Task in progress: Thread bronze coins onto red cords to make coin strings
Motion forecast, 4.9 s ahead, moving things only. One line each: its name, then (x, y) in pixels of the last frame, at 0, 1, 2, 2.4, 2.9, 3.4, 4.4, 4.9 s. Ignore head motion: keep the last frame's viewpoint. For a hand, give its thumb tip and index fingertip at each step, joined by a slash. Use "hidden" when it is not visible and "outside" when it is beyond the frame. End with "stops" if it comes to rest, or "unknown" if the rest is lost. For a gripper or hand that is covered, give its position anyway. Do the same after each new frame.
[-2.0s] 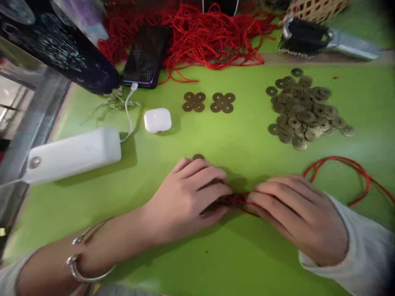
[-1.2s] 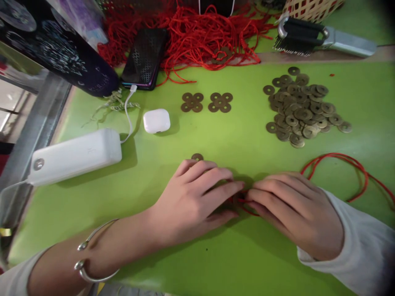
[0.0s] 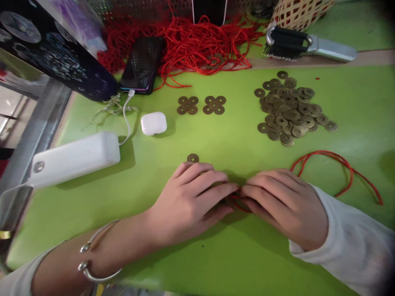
red cord strung with bronze coins: (238, 197) (232, 197) (235, 201) (240, 200) (249, 200) (252, 201) (258, 203) (255, 203)
left hand: (231, 205)/(237, 189) (211, 202)/(212, 188) (211, 200)/(222, 199) (226, 205)/(234, 193) (226, 204)/(233, 194) (234, 211)/(238, 189) (220, 204)/(226, 192) (239, 209)/(241, 197)
right hand: (247, 195)/(242, 194) (248, 198)/(245, 196) (251, 198)/(249, 198) (253, 198)/(248, 195) (285, 201)/(278, 198) (286, 205)/(279, 198) (289, 203)/(290, 201) (291, 202)/(293, 201)

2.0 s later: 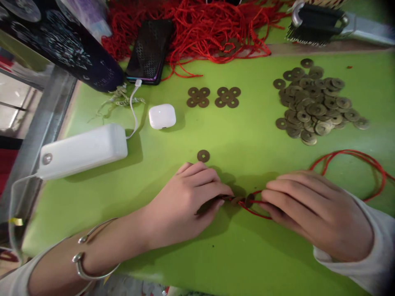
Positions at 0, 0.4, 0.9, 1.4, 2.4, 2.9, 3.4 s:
red cord strung with bronze coins: (248, 201) (253, 200) (263, 201) (266, 202) (274, 204) (270, 204) (276, 201)
left hand: (223, 199)/(234, 198) (239, 205)/(248, 193) (239, 204)/(246, 193) (248, 211)/(253, 188) (232, 204)/(239, 192) (253, 210)/(256, 197) (269, 214)/(271, 187)
right hand: (266, 199)/(263, 198) (267, 199)/(262, 195) (303, 204)/(295, 199) (305, 208)/(296, 199) (308, 206)/(309, 204) (310, 204)/(312, 203) (314, 203)/(314, 204)

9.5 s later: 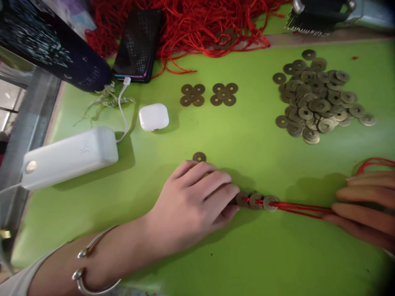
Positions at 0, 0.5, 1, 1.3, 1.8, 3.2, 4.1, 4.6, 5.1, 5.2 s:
red cord strung with bronze coins: (275, 204) (281, 203) (288, 203) (281, 201) (295, 202) (287, 193) (291, 197) (276, 188) (334, 195) (333, 208)
left hand: (235, 202)/(238, 192) (249, 204)/(251, 192) (267, 213)/(264, 188) (268, 203)/(265, 196) (286, 211)/(285, 195) (230, 193)/(239, 186) (229, 193)/(242, 192) (227, 190)/(246, 191) (367, 219)/(363, 204) (376, 213)/(363, 213)

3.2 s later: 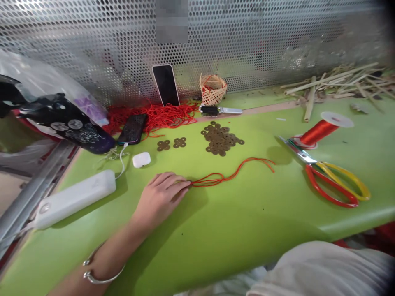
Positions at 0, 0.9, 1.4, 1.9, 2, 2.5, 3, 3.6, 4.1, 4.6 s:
red cord strung with bronze coins: (213, 180) (210, 179) (210, 180) (215, 169) (214, 173) (205, 170) (202, 170) (210, 182) (209, 180) (206, 182)
left hand: (187, 188)/(191, 184) (184, 186)/(190, 183) (184, 186)/(191, 182) (218, 170)/(221, 168) (218, 167)/(221, 170) (203, 159)/(204, 164) (195, 164)/(196, 172) (219, 168)/(219, 178) (202, 173)/(200, 181) (200, 177)/(198, 185)

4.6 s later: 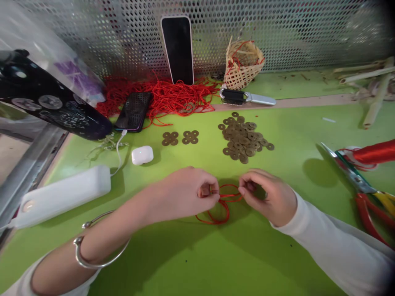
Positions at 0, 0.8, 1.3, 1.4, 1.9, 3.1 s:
red cord strung with bronze coins: (223, 202) (221, 194) (233, 188) (234, 188) (233, 189) (237, 184)
left hand: (217, 197)/(212, 206) (206, 190)/(215, 184) (198, 195)/(204, 191) (198, 195)/(204, 192) (194, 198)/(206, 193) (220, 199)/(239, 181)
right hand: (241, 188)/(241, 191) (263, 182)/(258, 183) (311, 175)/(304, 167) (312, 178)/(305, 170) (311, 182)/(309, 179) (344, 179)/(335, 183)

